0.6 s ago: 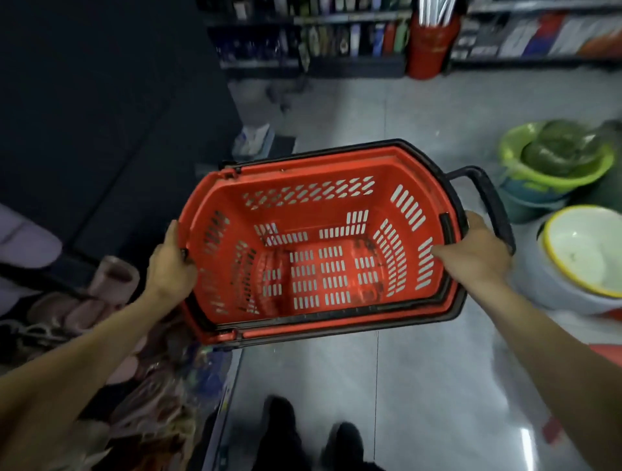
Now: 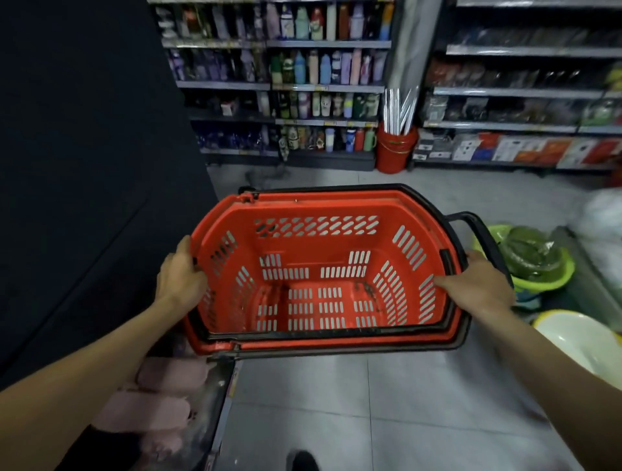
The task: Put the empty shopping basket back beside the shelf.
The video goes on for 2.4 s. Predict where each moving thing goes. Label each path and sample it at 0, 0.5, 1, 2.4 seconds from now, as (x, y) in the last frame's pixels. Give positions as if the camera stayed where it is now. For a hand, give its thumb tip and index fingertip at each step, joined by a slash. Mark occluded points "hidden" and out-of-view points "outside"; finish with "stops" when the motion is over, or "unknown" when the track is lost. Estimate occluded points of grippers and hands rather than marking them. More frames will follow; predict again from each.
red plastic shopping basket: (321, 272) (331, 194) (347, 135) (330, 96)
left hand: (196, 272)/(201, 249) (239, 189)/(241, 172) (275, 133)/(275, 119) (289, 91)/(286, 87)
right hand: (425, 274)/(452, 259) (408, 195)/(426, 190) (406, 131)/(425, 126) (363, 93)/(375, 96)

